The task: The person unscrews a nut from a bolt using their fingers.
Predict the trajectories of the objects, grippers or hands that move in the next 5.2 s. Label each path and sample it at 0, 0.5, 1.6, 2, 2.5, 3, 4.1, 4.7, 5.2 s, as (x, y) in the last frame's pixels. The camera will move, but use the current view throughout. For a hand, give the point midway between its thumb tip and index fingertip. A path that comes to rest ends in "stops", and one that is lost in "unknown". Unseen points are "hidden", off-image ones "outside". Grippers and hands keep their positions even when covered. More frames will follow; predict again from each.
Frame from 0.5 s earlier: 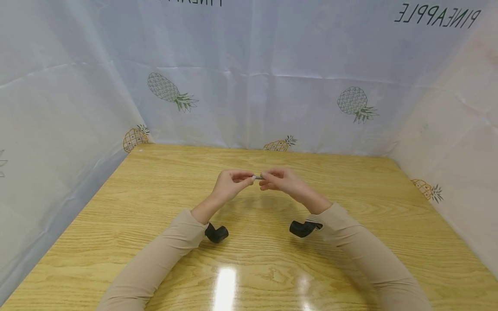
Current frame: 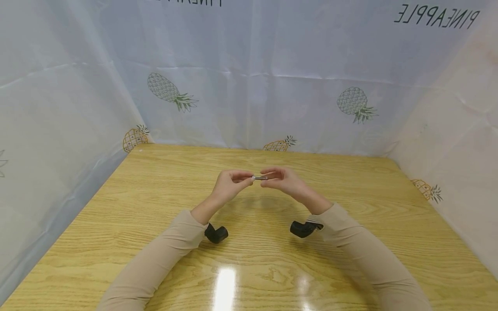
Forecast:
silver metal bolt: (258, 178) (258, 178) (258, 179) (258, 178) (258, 178) (258, 177) (257, 178) (252, 178) (247, 180)
small silver hex nut: (265, 177) (264, 178) (264, 178) (267, 178) (265, 178) (267, 177) (272, 178) (278, 178) (282, 180)
left hand: (253, 178) (253, 179) (254, 178) (253, 178) (253, 178) (253, 178) (251, 177) (246, 178) (242, 180)
right hand: (261, 179) (262, 180) (262, 179) (261, 179) (262, 179) (263, 180) (269, 179) (276, 179) (281, 181)

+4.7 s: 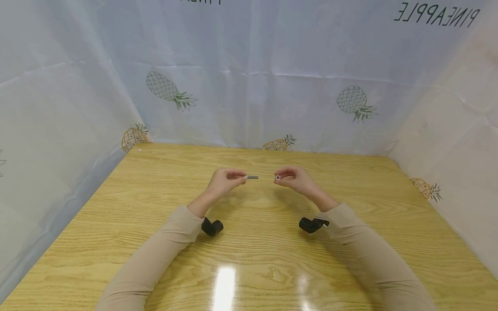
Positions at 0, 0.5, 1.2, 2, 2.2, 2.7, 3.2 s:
silver metal bolt: (251, 177) (247, 179) (243, 185) (242, 187) stops
small silver hex nut: (278, 177) (282, 179) (286, 186) (285, 188) stops
left hand: (246, 178) (241, 179) (238, 185) (238, 187) stops
right hand: (276, 179) (281, 180) (285, 189) (284, 191) stops

